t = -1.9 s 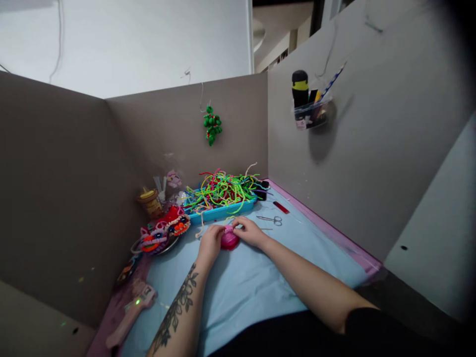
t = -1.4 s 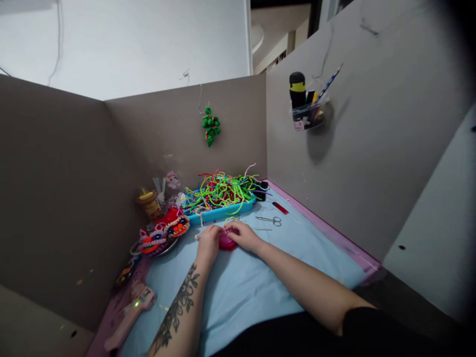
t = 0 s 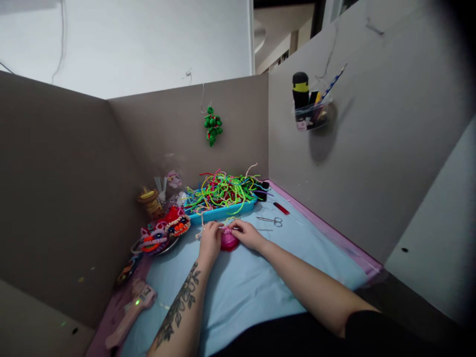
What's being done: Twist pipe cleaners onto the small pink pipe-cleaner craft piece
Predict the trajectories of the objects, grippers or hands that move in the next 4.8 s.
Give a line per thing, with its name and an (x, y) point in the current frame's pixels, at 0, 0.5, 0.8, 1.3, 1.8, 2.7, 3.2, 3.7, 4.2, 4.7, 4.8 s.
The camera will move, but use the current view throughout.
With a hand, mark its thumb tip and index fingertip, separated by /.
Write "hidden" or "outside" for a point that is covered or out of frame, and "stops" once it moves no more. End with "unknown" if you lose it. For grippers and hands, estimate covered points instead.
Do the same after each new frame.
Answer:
pink pipe-cleaner craft piece: (229, 239) (228, 237) (228, 233) (220, 231) (219, 230) (228, 235) (228, 236) (225, 231) (227, 238) (216, 232) (217, 232)
left hand: (220, 229)/(224, 226) (221, 229)/(220, 230) (221, 228)/(219, 225) (211, 225)/(212, 223) (217, 226)/(212, 218) (230, 238)/(228, 224) (229, 238)/(222, 220) (229, 237)/(226, 225) (225, 229)/(219, 227) (207, 227)/(208, 222) (209, 228)/(210, 221)
right hand: (231, 231)/(228, 230) (229, 247)/(225, 222) (229, 241)/(228, 220) (234, 223)/(234, 218) (233, 228)/(232, 225) (232, 231)/(228, 230) (232, 228)/(232, 226) (229, 230)/(230, 229) (227, 231)/(227, 233) (228, 231)/(227, 220) (227, 233)/(227, 220)

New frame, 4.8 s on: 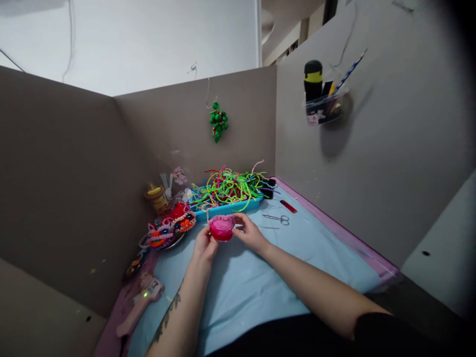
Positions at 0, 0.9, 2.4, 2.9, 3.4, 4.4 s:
left hand: (214, 225)/(215, 218) (216, 226)/(217, 220) (216, 227)/(217, 221) (217, 225)/(218, 220) (216, 224)/(219, 220) (229, 229)/(219, 215)
right hand: (232, 230)/(232, 217) (238, 220)/(236, 217) (234, 234)/(233, 211) (231, 237)/(234, 211) (234, 237)/(233, 215) (237, 226)/(236, 225)

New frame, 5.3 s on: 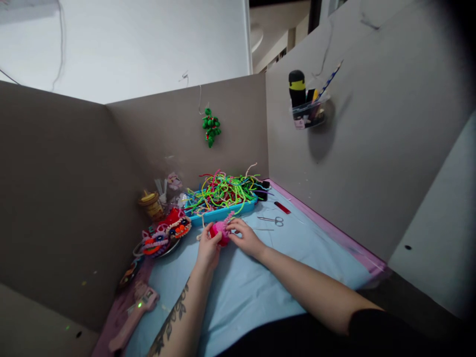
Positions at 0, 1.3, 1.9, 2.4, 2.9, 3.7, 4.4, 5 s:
pink pipe-cleaner craft piece: (221, 232) (224, 237) (223, 237) (228, 237) (231, 241) (234, 244) stops
left hand: (223, 231)/(213, 223) (228, 236)/(220, 223) (232, 236)/(215, 219) (237, 245)/(227, 223) unknown
right hand: (230, 235)/(225, 231) (231, 231)/(226, 228) (233, 227)/(229, 228) (233, 228)/(233, 226) (233, 230)/(234, 227) (236, 232)/(232, 236) (238, 234)/(234, 237) (237, 233)/(233, 230)

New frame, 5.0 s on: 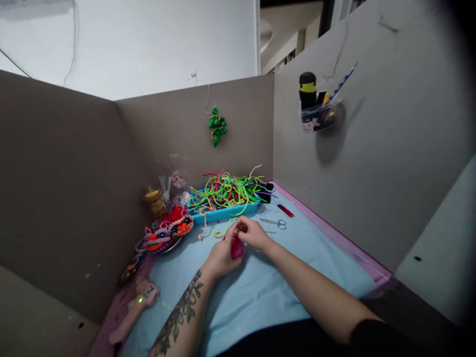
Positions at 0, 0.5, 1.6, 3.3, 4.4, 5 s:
pink pipe-cleaner craft piece: (237, 247) (237, 247) (215, 233) (217, 234) (221, 232) (220, 232)
left hand: (240, 257)/(236, 226) (240, 257)/(236, 228) (214, 225)/(204, 223) (219, 228)/(212, 224) (225, 232)/(214, 224) (227, 232)/(215, 224)
right hand: (240, 234)/(235, 230) (238, 234)/(235, 231) (226, 234)/(218, 229) (228, 238)/(223, 230) (231, 235)/(227, 233) (231, 235)/(227, 236)

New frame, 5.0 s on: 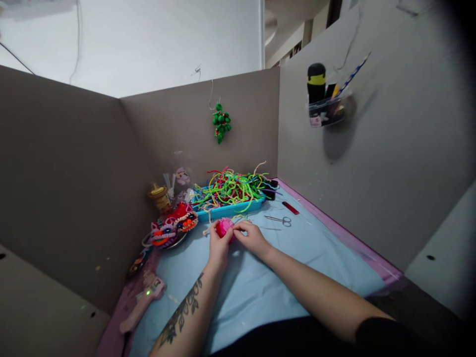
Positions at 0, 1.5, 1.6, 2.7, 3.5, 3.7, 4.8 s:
left hand: (232, 228)/(220, 221) (223, 222)/(217, 221) (222, 222)/(217, 221) (224, 224)/(211, 222) (217, 222)/(216, 219) (216, 222)/(216, 219) (232, 228)/(228, 218)
right hand: (236, 231)/(231, 232) (234, 233)/(230, 226) (233, 236)/(230, 227) (233, 230)/(235, 230) (234, 229)/(234, 226) (232, 231)/(235, 227) (242, 221)/(242, 217)

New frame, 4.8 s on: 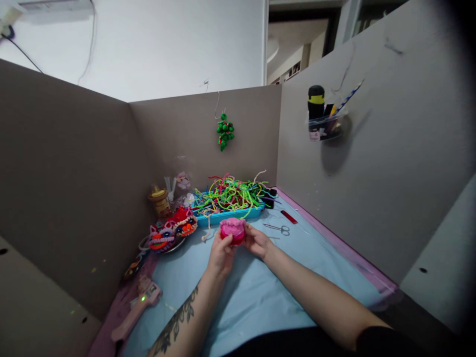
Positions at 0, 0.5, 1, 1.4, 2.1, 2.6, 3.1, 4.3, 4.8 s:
left hand: (232, 234)/(229, 223) (237, 236)/(229, 225) (238, 235)/(229, 223) (237, 236)/(229, 224) (233, 234)/(224, 224) (233, 235)/(222, 223) (236, 236)/(223, 222) (231, 231)/(223, 224) (234, 233)/(215, 222)
right hand: (242, 227)/(242, 223) (245, 227)/(246, 224) (246, 227)/(248, 224) (243, 228)/(244, 226) (242, 232)/(238, 218) (242, 236)/(238, 218) (241, 235)/(239, 222) (238, 232)/(240, 229) (240, 237)/(242, 236)

